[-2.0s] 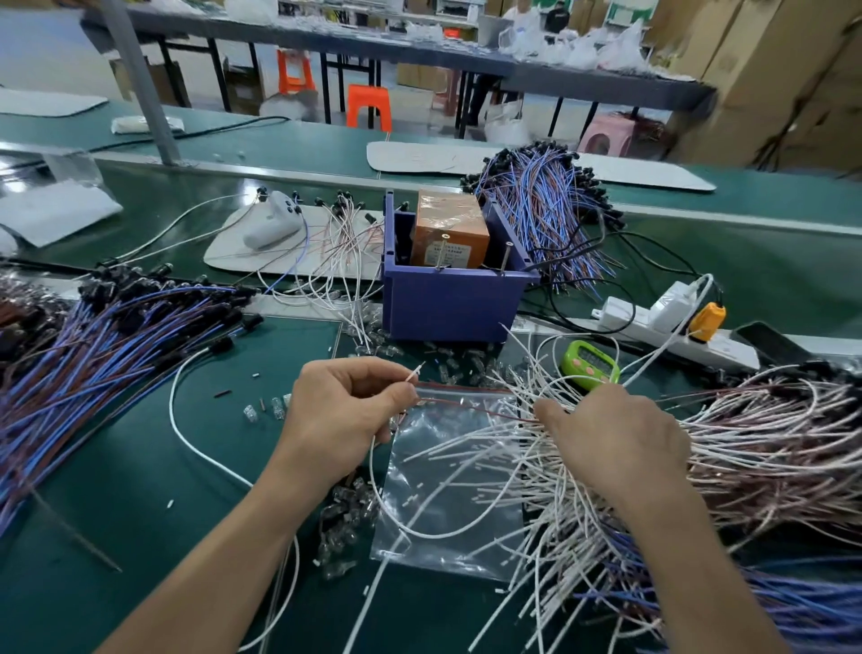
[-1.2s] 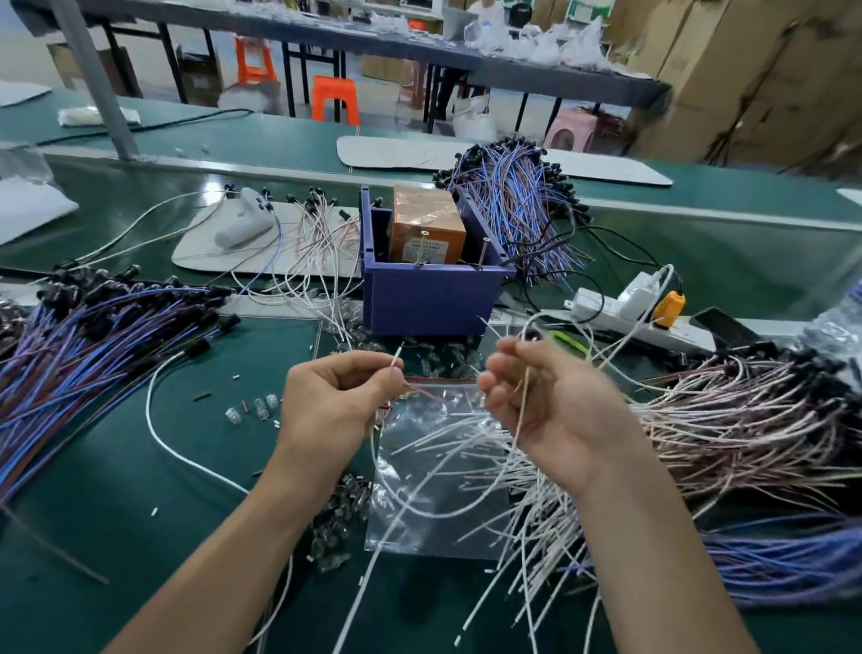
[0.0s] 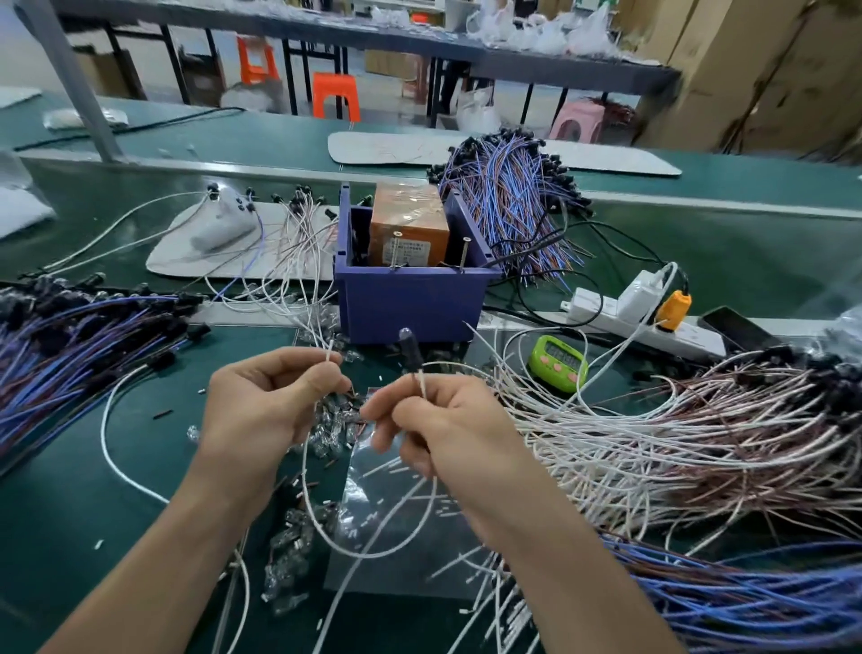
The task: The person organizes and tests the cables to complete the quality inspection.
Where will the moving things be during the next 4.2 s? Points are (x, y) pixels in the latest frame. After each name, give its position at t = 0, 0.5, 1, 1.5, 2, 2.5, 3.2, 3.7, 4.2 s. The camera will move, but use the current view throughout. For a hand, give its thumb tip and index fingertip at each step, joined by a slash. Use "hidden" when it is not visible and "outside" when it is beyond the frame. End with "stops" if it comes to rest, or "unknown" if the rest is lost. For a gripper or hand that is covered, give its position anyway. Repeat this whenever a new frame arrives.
white and brown cable with black socket: (420, 523) (416, 405) (403, 484) (400, 488) (385, 475) (388, 476) (380, 481) (383, 479) (377, 485)
white and brown cable with black socket: hidden hidden hidden hidden hidden (691, 349) (722, 396) hidden hidden
left hand: (335, 368)/(337, 362) (404, 411)/(410, 384) (407, 422)/(419, 410) (412, 428)/(418, 409) (406, 419)/(408, 401) (409, 426)/(400, 394) (403, 429)/(396, 396) (403, 429)/(397, 398) (404, 432)/(403, 406)
right hand: (404, 415)/(367, 419) (429, 352)/(424, 342) (418, 358)/(396, 342) (443, 375)/(441, 328) (677, 372)/(695, 362) (752, 318)/(765, 327) (789, 371)/(805, 382) (774, 428)/(768, 385) (796, 431)/(760, 407)

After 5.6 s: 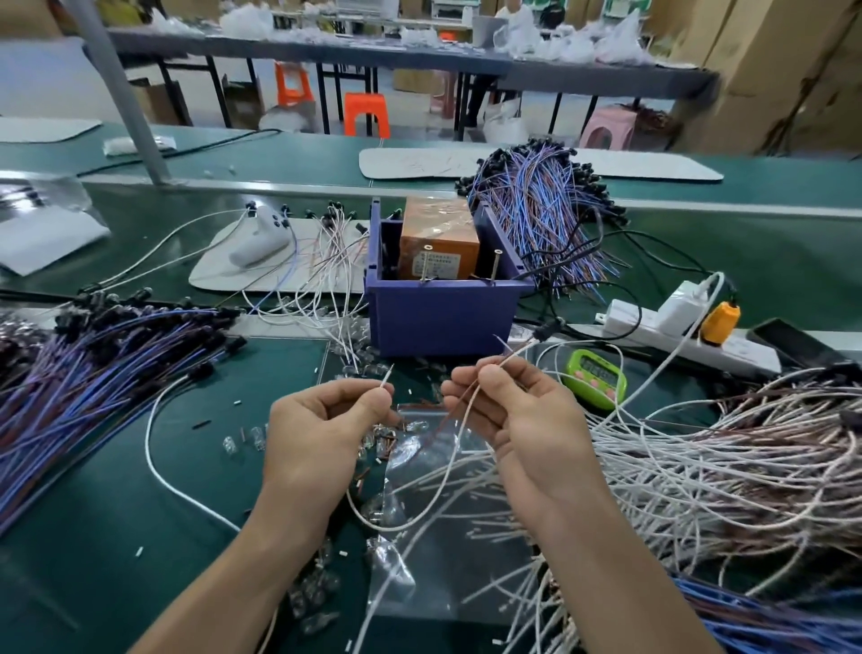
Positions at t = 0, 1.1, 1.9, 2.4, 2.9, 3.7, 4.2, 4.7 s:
white and brown cable with black socket: (439, 492) (471, 505) (458, 533) (482, 397) (489, 360) (484, 361) (490, 354) (510, 395)
left hand: (387, 390)/(391, 378) (382, 401)/(385, 379) (406, 399)/(405, 393) (401, 299)/(399, 291) (406, 287)/(420, 273) (398, 282)/(405, 270) (394, 280)/(398, 267) (408, 283)/(419, 252)
right hand: (484, 373)/(477, 368) (482, 376)/(478, 366) (421, 425)/(410, 393) (519, 289)/(533, 285) (515, 302)/(523, 298) (511, 302)/(523, 300) (527, 288)/(536, 291) (557, 312)/(575, 324)

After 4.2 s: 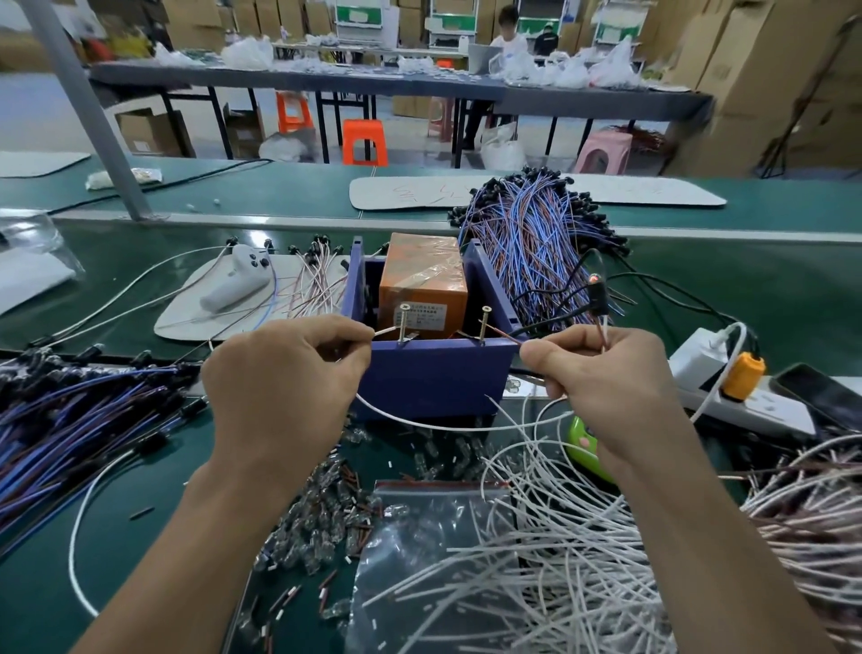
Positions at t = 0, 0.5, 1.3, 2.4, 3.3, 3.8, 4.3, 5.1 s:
white and brown cable with black socket: (478, 430) (499, 501) (852, 568) (833, 537) hidden hidden hidden hidden
white and brown cable with black socket: (71, 566) (71, 566) (71, 566) (71, 566) (71, 566) (71, 566) (189, 632) (199, 590)
left hand: (366, 342)/(370, 329) (376, 358)/(385, 326) (742, 558)/(835, 609) (801, 582)/(789, 559) (751, 553)/(723, 482) (166, 511)/(162, 513) (68, 516)/(73, 552) (211, 545)/(223, 554)
right hand: (521, 347)/(530, 354) (556, 386)/(577, 409) outside outside (759, 545)/(686, 481) (272, 485)/(226, 516) (131, 578)/(150, 567) (234, 522)/(221, 548)

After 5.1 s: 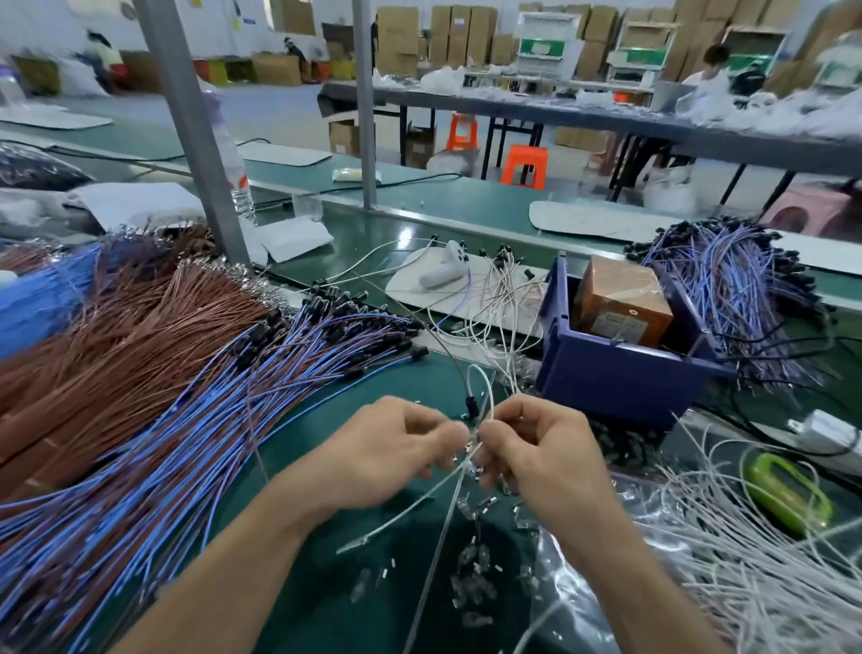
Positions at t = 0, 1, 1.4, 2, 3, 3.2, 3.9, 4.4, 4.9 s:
white and brown cable with black socket: (465, 461) (553, 505) (602, 525) (622, 529) (545, 485) (542, 479) (598, 431) (579, 575) (614, 592)
left hand: (473, 436)/(467, 449) (429, 429)/(437, 416) (537, 436)/(542, 420) (554, 458)/(570, 443) (534, 439)/(547, 435) (508, 405)/(522, 401) (504, 403)/(507, 399) (553, 462)/(561, 462) (535, 462)/(546, 442)
right hand: (480, 429)/(481, 441) (664, 481)/(665, 512) (696, 502)/(678, 520) (730, 513)/(694, 509) (560, 497)/(555, 496) (546, 484)/(550, 490) (648, 458)/(642, 471) (567, 459)/(544, 439) (574, 460)/(565, 487)

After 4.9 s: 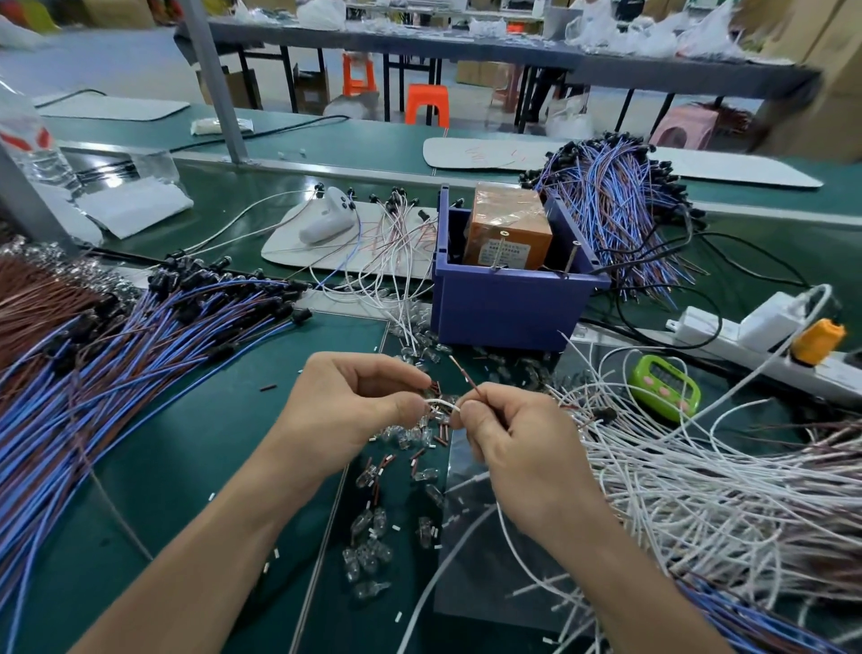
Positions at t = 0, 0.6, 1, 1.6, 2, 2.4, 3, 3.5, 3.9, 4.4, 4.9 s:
white and brown cable with black socket: (504, 523) (480, 556) (503, 573) (515, 529) (548, 516) (546, 533) (511, 580) (493, 565) (490, 534) (542, 418) (560, 371)
left hand: (424, 410)/(430, 386) (469, 405)/(471, 387) (463, 397)/(471, 388) (433, 371)/(451, 374) (447, 387)/(462, 377) (424, 363)/(433, 346) (448, 387)/(483, 381) (445, 363)/(455, 360) (441, 385)/(451, 361) (464, 255)/(468, 238) (481, 237)/(475, 212)
right hand: (462, 399)/(455, 429) (453, 416)/(438, 434) (618, 379)/(628, 424) (613, 348)/(600, 386) (587, 330)/(576, 330) (559, 361)/(561, 359) (467, 411)/(444, 387) (457, 410)/(455, 425) (481, 392)/(483, 400) (596, 248)/(616, 254) (584, 276)/(609, 272)

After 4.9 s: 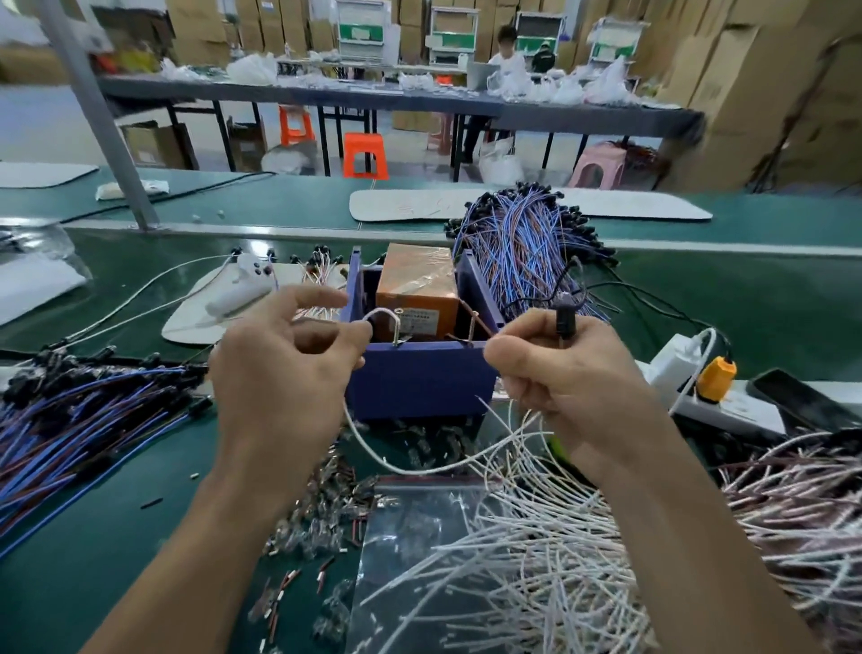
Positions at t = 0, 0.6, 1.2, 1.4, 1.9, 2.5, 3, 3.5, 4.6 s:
white and brown cable with black socket: (458, 464) (439, 520) (460, 508) (463, 503) (478, 441) (473, 436) (474, 444) (474, 445) (468, 452)
left hand: (370, 322)/(355, 301) (473, 379)/(473, 386) (408, 329)/(417, 336) (390, 320)/(397, 325) (373, 340)/(379, 334) (367, 328)/(360, 354) (362, 330)/(357, 357) (365, 325)/(360, 353) (359, 325)/(355, 346)
right hand: (475, 356)/(494, 355) (441, 460)/(462, 451) (433, 426)/(441, 431) (443, 409)/(455, 420) (521, 351)/(532, 357) (518, 368)/(529, 376) (516, 372)/(525, 378) (512, 370)/(521, 377) (505, 363)/(510, 371)

